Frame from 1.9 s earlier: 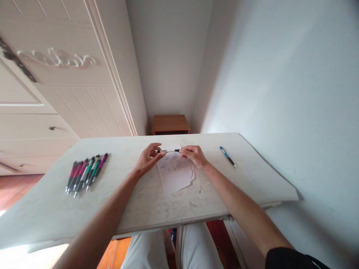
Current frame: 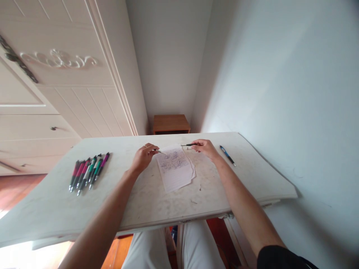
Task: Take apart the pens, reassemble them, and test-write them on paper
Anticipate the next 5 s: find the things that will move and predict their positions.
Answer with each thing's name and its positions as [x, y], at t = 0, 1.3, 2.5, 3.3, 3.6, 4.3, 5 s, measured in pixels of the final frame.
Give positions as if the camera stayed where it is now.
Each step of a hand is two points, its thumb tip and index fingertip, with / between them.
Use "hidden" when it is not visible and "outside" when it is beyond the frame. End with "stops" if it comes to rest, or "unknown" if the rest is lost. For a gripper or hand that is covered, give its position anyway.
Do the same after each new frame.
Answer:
black pen grip section: [191, 144] [184, 148] [192, 146] [191, 154] stops
thin ink refill: [184, 145] [178, 148] [173, 150] [173, 152] [174, 153] [171, 155] [172, 156]
left hand: [159, 150]/[160, 151] [162, 154]/[161, 149] [162, 152]/[164, 153] [163, 152]/[165, 153] [165, 154]/[167, 155] [163, 155]/[164, 156] [142, 153]/[146, 154]
right hand: [191, 147]/[191, 145] [187, 150]/[186, 148] [197, 146]/[194, 145] [181, 155]/[180, 149] [182, 154]/[181, 154] [194, 148]/[192, 149] [208, 138]/[208, 145]

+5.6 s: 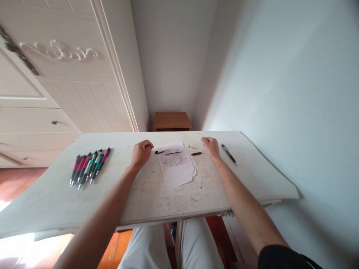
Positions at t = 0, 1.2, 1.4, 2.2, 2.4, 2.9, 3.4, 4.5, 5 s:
white pen barrel with black clicker: [161, 152] [160, 143] [157, 139] [158, 147] [160, 147] [160, 148] [160, 148] [158, 146] [157, 148]
thin ink refill: [173, 152] [173, 152] [173, 152] [173, 152] [173, 152] [173, 152] [173, 152] [174, 150] [177, 144]
left hand: [148, 149]/[153, 149] [161, 144]/[158, 143] [158, 142]/[158, 141] [163, 148]/[161, 146] [163, 148]/[161, 146] [164, 149]/[163, 147] [164, 148]/[163, 147] [159, 147]/[160, 146] [158, 147]/[160, 146]
right hand: [203, 139]/[206, 145] [176, 149]/[174, 147] [172, 149]/[169, 149] [175, 144]/[172, 145] [173, 145]/[171, 145] [172, 146]/[169, 147] [170, 148]/[168, 147] [178, 149]/[173, 147] [184, 143]/[178, 141]

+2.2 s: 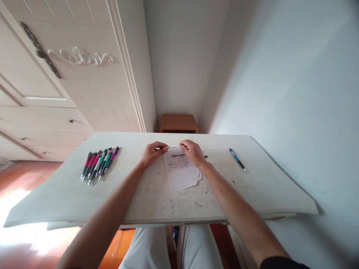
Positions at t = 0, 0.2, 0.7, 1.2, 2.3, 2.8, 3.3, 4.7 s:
thin ink refill: [179, 155] [179, 155] [179, 155] [179, 155] [179, 152] [183, 146] [178, 150] [177, 150]
right hand: [181, 146]/[178, 147] [179, 147]/[177, 147] [178, 148]/[175, 148] [176, 150]/[174, 149] [183, 151]/[179, 149] [190, 145]/[184, 144] [184, 149]/[177, 148] [183, 149]/[177, 147]

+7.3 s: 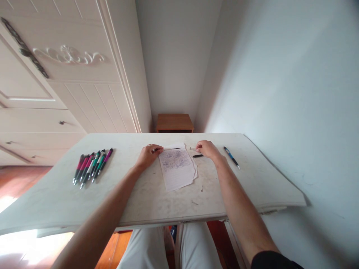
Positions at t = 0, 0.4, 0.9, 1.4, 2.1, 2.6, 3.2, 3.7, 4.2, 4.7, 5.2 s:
black pen grip section: [197, 156] [197, 156] [197, 156] [197, 156] [197, 156] [197, 156] [197, 156] [194, 151] [186, 144] [185, 144] [178, 148]
right hand: [198, 151]/[197, 151] [192, 141]/[191, 142] [188, 146]/[184, 143] [188, 146]/[183, 142] [184, 148]/[180, 144] [183, 149]/[178, 146] [190, 145]/[191, 143] [197, 153]/[197, 152] [189, 146]/[188, 146] [188, 146]/[186, 146] [182, 149]/[180, 148]

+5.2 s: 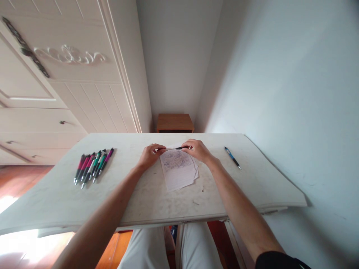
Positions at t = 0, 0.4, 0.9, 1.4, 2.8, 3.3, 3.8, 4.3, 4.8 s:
left hand: [165, 150]/[166, 149] [166, 150]/[167, 150] [166, 150]/[168, 150] [166, 149]/[167, 148] [162, 144]/[165, 147] [162, 143]/[164, 147] [164, 147]/[162, 139] [167, 150]/[162, 138] [165, 149]/[164, 145]

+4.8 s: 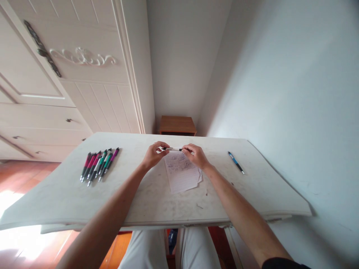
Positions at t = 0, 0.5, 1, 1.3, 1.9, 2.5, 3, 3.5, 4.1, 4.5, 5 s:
white pen barrel with black clicker: [170, 149] [170, 149] [171, 150] [170, 149] [171, 148] [165, 144] [163, 144] [165, 145] [167, 146] [169, 147] [170, 147]
black pen grip section: [183, 149] [183, 150] [182, 150] [182, 149] [182, 149] [175, 150] [175, 146] [177, 148] [179, 147] [180, 148] [182, 148]
small silver pen tip: hidden hidden hidden hidden hidden hidden [194, 150] [185, 148] stops
left hand: [170, 150]/[169, 147] [170, 149]/[170, 149] [168, 146]/[169, 150] [169, 150]/[169, 149] [169, 150]/[165, 150] [162, 142]/[159, 140] [162, 142]/[158, 140] [163, 143]/[160, 143] [165, 145]/[162, 145] [167, 148]/[163, 146] [169, 149]/[167, 141]
right hand: [183, 150]/[182, 152] [183, 149]/[182, 152] [182, 150]/[181, 151] [183, 149]/[181, 152] [185, 149]/[181, 153] [177, 150]/[177, 158] [195, 151]/[194, 152] [186, 148]/[183, 147] [184, 150]/[183, 149] [186, 149]/[184, 149] [187, 147]/[186, 150]

